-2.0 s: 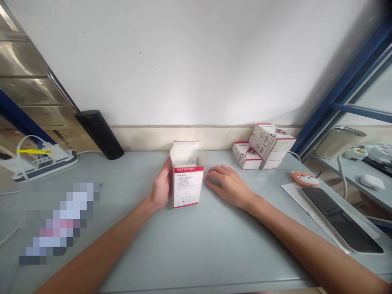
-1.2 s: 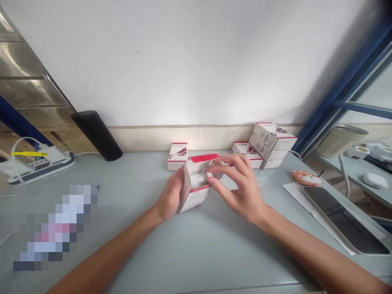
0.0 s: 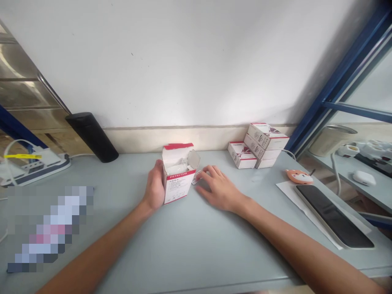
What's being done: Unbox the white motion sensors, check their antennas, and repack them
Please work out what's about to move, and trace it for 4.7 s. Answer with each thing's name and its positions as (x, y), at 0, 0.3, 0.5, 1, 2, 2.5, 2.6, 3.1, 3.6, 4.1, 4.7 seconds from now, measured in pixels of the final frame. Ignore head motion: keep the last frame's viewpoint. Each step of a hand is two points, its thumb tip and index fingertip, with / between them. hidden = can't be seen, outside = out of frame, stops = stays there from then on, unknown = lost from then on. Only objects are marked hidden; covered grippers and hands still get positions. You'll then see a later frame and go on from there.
white and red detector box: (181, 178) (182, 177) (188, 177) (197, 185) (191, 183) (188, 182) (192, 187) (188, 193) hidden (184, 198) (188, 173)
white mounting plate: (195, 179) (213, 158) (207, 174) (198, 191) (198, 198) hidden hidden hidden hidden hidden hidden
right hand: (199, 187)/(196, 182) (215, 166)/(214, 165) (210, 180)/(213, 180) (199, 185)/(196, 185) (198, 184)/(199, 183) (198, 192)/(191, 175) (199, 188)/(201, 165) (192, 197)/(194, 176) (209, 175)/(206, 175) (196, 194)/(196, 170) (204, 184)/(195, 172)

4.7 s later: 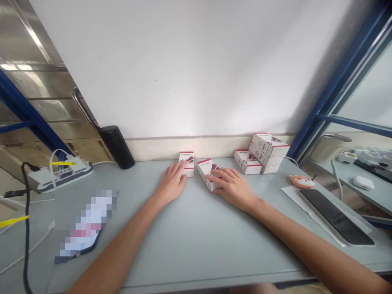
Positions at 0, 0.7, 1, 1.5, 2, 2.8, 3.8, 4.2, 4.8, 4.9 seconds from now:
white and red detector box: (209, 174) (199, 162) (203, 158) stops
white and red detector box: (247, 162) (247, 162) (250, 158) (240, 160) (218, 180) (222, 182) (219, 179) (219, 180) (223, 176) (222, 177)
small white swivel mount: hidden hidden hidden hidden hidden hidden hidden (215, 179) (231, 171) (231, 172)
left hand: (185, 175)/(190, 163) (179, 172)/(185, 163) (181, 172)/(186, 164) (191, 173)/(197, 172) (212, 179)/(198, 159) (222, 200)/(220, 181) (211, 188)/(201, 169) (215, 188)/(209, 176) (214, 188)/(214, 179) (215, 188)/(215, 180)
right hand: (216, 187)/(208, 176) (200, 173)/(194, 165) (235, 165)/(233, 154) (235, 167)/(235, 155) (216, 181)/(212, 165) (230, 167)/(224, 165) (228, 182)/(228, 178) (222, 179)/(216, 176) (232, 170)/(229, 170) (234, 165)/(230, 164)

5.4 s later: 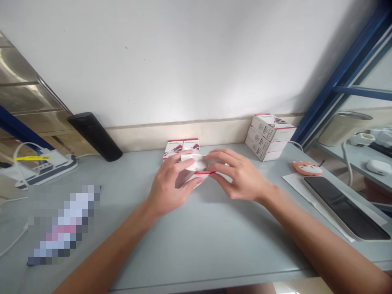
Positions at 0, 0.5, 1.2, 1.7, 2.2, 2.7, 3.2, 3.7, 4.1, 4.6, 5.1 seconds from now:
white and red detector box: (195, 170) (199, 170) (194, 172) (199, 174) (199, 171) (205, 160) (228, 133) (228, 143) (225, 145) stops
white mounting plate: (206, 165) (232, 150) (222, 163) stops
white motion sensor: hidden hidden hidden hidden hidden (216, 151) (275, 140) (265, 147) (222, 171) (219, 175) (202, 172)
clear plastic bag: hidden hidden hidden hidden hidden (217, 150) (277, 138) (267, 145) (221, 165) (228, 155) (221, 142)
left hand: (198, 177)/(194, 166) (194, 176)/(190, 163) (202, 178)/(204, 170) (203, 179)/(213, 177) (195, 180)/(213, 175) (188, 174)/(208, 170) (208, 143)/(230, 134) (218, 157)/(233, 145) (216, 172)/(220, 170) (213, 171)/(224, 174) (207, 166)/(210, 164)
right hand: (213, 176)/(206, 175) (227, 151)/(228, 152) (214, 162)/(210, 161) (209, 166)/(203, 168) (209, 160)/(205, 160) (227, 144)/(223, 144) (315, 123)/(306, 126) (283, 130)/(281, 136) (232, 143)/(230, 148) (251, 126)/(246, 133) (225, 156)/(219, 137)

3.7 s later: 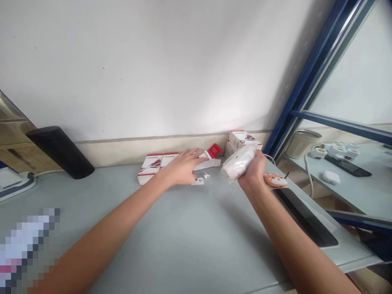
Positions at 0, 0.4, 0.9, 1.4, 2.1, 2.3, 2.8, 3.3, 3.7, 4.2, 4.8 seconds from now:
white and red detector box: (205, 159) (193, 166) stops
white motion sensor: (238, 163) (196, 189) (193, 193) (177, 190) (184, 193) (186, 195) (186, 194) (187, 198) (188, 199) (185, 195) (186, 200)
clear plastic bag: (240, 161) (194, 183) (196, 174) (194, 159) (189, 162) stops
left hand: (197, 173)/(211, 161) (190, 190)/(196, 187) (187, 190)/(199, 192) (181, 184)/(187, 181) (177, 182)/(192, 180) (181, 185)/(191, 182) (178, 181)/(195, 183) (178, 183)/(193, 185) (180, 184)/(192, 187) (176, 182)/(193, 186) (180, 182)/(197, 195)
right hand: (252, 147)/(251, 153) (205, 160)/(205, 165) (219, 146)/(217, 152) (201, 172)/(196, 154) (190, 171)/(186, 185) (191, 171)/(193, 182) (194, 166)/(194, 181) (192, 169)/(196, 183) (192, 170)/(196, 183) (194, 169)/(197, 182) (223, 145)/(219, 158)

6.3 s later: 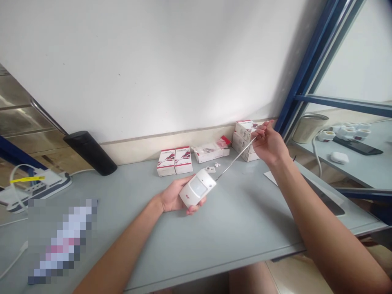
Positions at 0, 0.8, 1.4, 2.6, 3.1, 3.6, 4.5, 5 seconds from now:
white motion sensor: (198, 189) (195, 190) (192, 177) (197, 181) stops
left hand: (198, 175)/(207, 194) (192, 171)/(206, 192) (186, 164)/(201, 170) (191, 169)/(207, 175) stops
right hand: (268, 113)/(266, 124) (233, 137)/(228, 142) (212, 155)/(206, 151) (222, 140)/(213, 146) (219, 143)/(210, 148) (217, 147)/(210, 152) (211, 149)/(199, 161) (212, 148)/(209, 149)

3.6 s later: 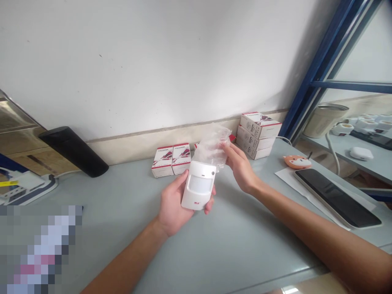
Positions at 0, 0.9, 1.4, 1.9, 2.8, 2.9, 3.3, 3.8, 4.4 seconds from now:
white motion sensor: (198, 186) (199, 187) (198, 186) (199, 187) (196, 184) (195, 183) (198, 174) (196, 174) (194, 172)
clear plastic bag: (213, 146) (202, 146) (212, 141) (207, 150) (201, 150) (200, 149) (200, 149) (192, 161) (192, 170)
left hand: (192, 170)/(211, 178) (194, 170)/(210, 180) (193, 170)/(210, 181) (194, 170)/(210, 180) (188, 168)/(207, 174) (185, 168)/(203, 170) (188, 168)/(193, 163) (197, 181)/(196, 168) (197, 185)/(194, 165)
right hand: (222, 143)/(213, 149) (215, 146)/(199, 160) (216, 144)/(212, 146) (212, 150)/(208, 151) (200, 164)/(201, 165) (197, 167)/(197, 167) (197, 173)/(197, 163) (200, 180)/(195, 173) (196, 186)/(193, 175)

